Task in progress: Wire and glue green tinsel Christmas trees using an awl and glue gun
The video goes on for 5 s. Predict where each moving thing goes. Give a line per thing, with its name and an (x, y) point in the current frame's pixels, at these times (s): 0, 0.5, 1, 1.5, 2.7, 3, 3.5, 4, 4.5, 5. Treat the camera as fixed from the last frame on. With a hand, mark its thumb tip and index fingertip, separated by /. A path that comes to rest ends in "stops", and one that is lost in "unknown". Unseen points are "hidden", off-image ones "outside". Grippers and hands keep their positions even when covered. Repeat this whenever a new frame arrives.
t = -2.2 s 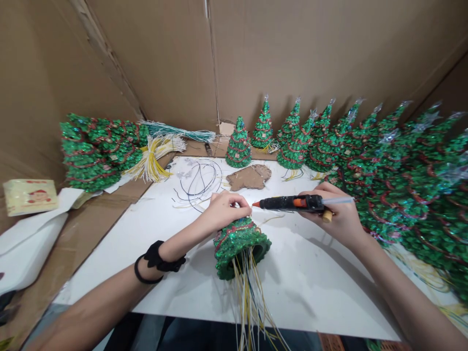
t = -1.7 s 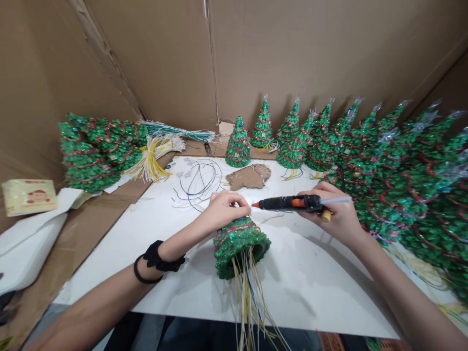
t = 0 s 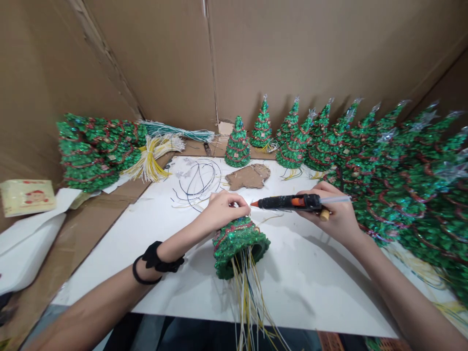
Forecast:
green tinsel Christmas tree with trailing wires: (238, 244) (238, 244) (238, 244) (238, 244) (233, 247) (237, 254) stops
black and orange glue gun: (292, 203) (291, 202) (292, 201) (293, 199) (293, 190) (292, 194) stops
wooden-handled awl: (324, 214) (324, 213) (325, 212) (326, 212) (330, 199) stops
left hand: (248, 210)/(248, 217) (248, 210)/(246, 218) (247, 210)/(247, 219) (248, 211)/(247, 219) (255, 221)/(255, 226) (263, 229)/(260, 233) stops
right hand: (296, 203)/(295, 201) (295, 204)/(294, 201) (296, 204)/(294, 201) (295, 204)/(294, 200) (296, 200)/(298, 201) (296, 202)/(300, 206) (297, 206)/(305, 210) (298, 206)/(306, 210) stops

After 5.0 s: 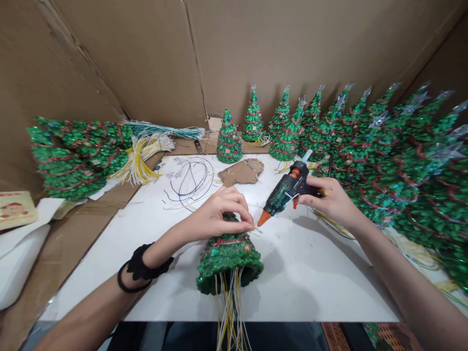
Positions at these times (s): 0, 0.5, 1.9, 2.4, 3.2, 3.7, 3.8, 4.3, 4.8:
black and orange glue gun: (287, 189) (286, 189) (297, 176) (291, 185) stops
wooden-handled awl: (325, 192) (324, 193) (332, 185) (327, 199) stops
left hand: (255, 227)/(251, 232) (251, 225)/(244, 232) (249, 222)/(240, 225) (242, 221)/(237, 224) stops
right hand: (292, 199)/(302, 203) (290, 197)/(297, 201) (297, 188)/(300, 189) (290, 198)/(293, 189) (289, 200)/(291, 193) (288, 199)/(291, 192) (288, 199)/(290, 193) (288, 200)/(291, 192) (287, 198)/(296, 195)

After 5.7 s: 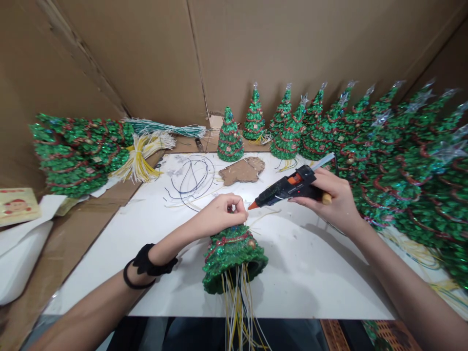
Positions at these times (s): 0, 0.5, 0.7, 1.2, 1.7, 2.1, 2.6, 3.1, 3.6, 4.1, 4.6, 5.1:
green tinsel Christmas tree with trailing wires: (233, 254) (233, 253) (234, 254) (234, 254) (235, 254) (240, 251) (242, 250) (242, 251) (241, 250) (232, 251) (231, 248) (228, 243)
black and orange glue gun: (290, 185) (286, 177) (283, 178) (273, 183) (278, 179) (273, 185) (273, 185) (273, 186) (277, 184) (277, 183) (278, 192) (278, 192)
wooden-handled awl: (326, 198) (313, 186) (307, 187) (290, 193) (299, 193) (299, 197) (300, 196) (299, 196) (296, 195) (303, 192) (263, 212) (249, 213)
left hand: (245, 218)/(239, 222) (245, 217)/(240, 222) (245, 217)/(238, 221) (243, 216)/(238, 221) (243, 215)/(238, 220) (243, 213)/(238, 219) (244, 213)/(238, 218) (245, 213)/(239, 218) (247, 213)/(242, 219) (252, 215)/(244, 221) (251, 216)/(243, 218) (206, 287)/(208, 292)
right hand: (291, 198)/(296, 192) (290, 184)/(297, 191) (289, 183)/(294, 193) (272, 195)/(281, 185) (282, 193)/(285, 188) (280, 197)/(279, 194) (280, 197)/(279, 194) (281, 197)/(279, 195) (281, 194)/(286, 191) (281, 188)/(286, 178) (241, 224)/(252, 223) (237, 226)/(258, 226)

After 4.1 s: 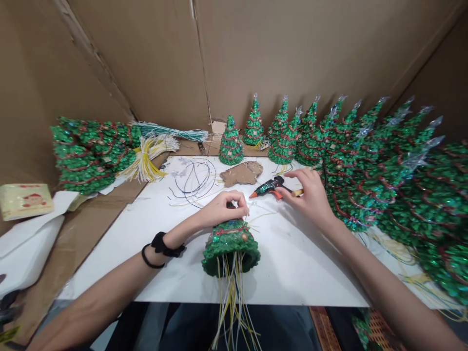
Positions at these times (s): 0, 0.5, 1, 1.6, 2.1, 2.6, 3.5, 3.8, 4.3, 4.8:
green tinsel Christmas tree with trailing wires: (231, 244) (231, 241) (228, 236) (223, 222) (220, 224) (221, 220) (221, 218) (220, 218) (220, 209) (219, 196)
wooden-handled awl: (296, 193) (260, 209) (248, 210) (247, 199) (242, 198) (242, 198) (240, 197) (240, 197) (255, 190) (281, 175)
left hand: (250, 213)/(242, 217) (249, 213)/(242, 215) (211, 265)/(212, 270) (209, 242)/(222, 233) (208, 245)/(216, 239) (222, 227)/(227, 230) (222, 223)/(227, 233) (221, 223)/(226, 235) (210, 221)/(216, 228) (210, 206)/(214, 209)
right hand: (276, 189)/(281, 181) (240, 220)/(250, 220) (237, 220)/(255, 222) (234, 203)/(250, 208) (228, 205)/(244, 209) (229, 204)/(243, 208) (238, 201)/(238, 194) (241, 203)/(240, 198) (250, 194)/(247, 180) (267, 177)/(280, 185)

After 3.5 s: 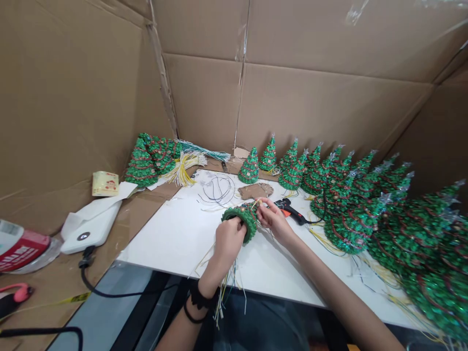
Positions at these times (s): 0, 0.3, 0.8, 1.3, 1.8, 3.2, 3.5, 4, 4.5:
green tinsel Christmas tree with trailing wires: (243, 218) (242, 218) (242, 212) (243, 202) (240, 203) stops
wooden-handled awl: (260, 204) (260, 203) (271, 202) (292, 192) (288, 202) (276, 212) (275, 215) (272, 217) (271, 217)
left hand: (242, 224)/(245, 232) (242, 223)/(245, 233) (234, 220)/(237, 226) (236, 208)/(238, 211) (231, 207)/(230, 210) (234, 206)/(233, 208) (238, 207)/(240, 207) (236, 209)/(241, 207) (241, 208)/(244, 207)
right hand: (259, 205)/(257, 202) (261, 207)/(259, 205) (268, 202)/(264, 194) (282, 192)/(290, 200) (276, 201)/(289, 210) (266, 210)/(273, 222) (267, 213)/(263, 220) (262, 217)/(278, 222) (262, 217)/(269, 226)

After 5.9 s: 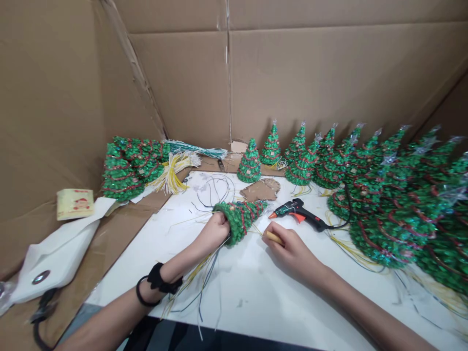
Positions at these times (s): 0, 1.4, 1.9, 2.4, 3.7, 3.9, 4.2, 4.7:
green tinsel Christmas tree with trailing wires: (240, 218) (221, 243) (246, 247) (272, 250) (275, 243) stops
wooden-handled awl: (273, 237) (304, 215) (325, 206) (314, 209) (299, 221) (299, 221) (299, 221) (303, 221)
left hand: (241, 224)/(249, 221) (205, 257)/(200, 266) unknown
right hand: (268, 240)/(272, 244) (304, 221)/(300, 220) (308, 200)/(309, 203) (304, 207)/(304, 206) (288, 213)/(293, 219) (288, 215)/(291, 219) (290, 214)/(290, 219) (292, 211)/(307, 228)

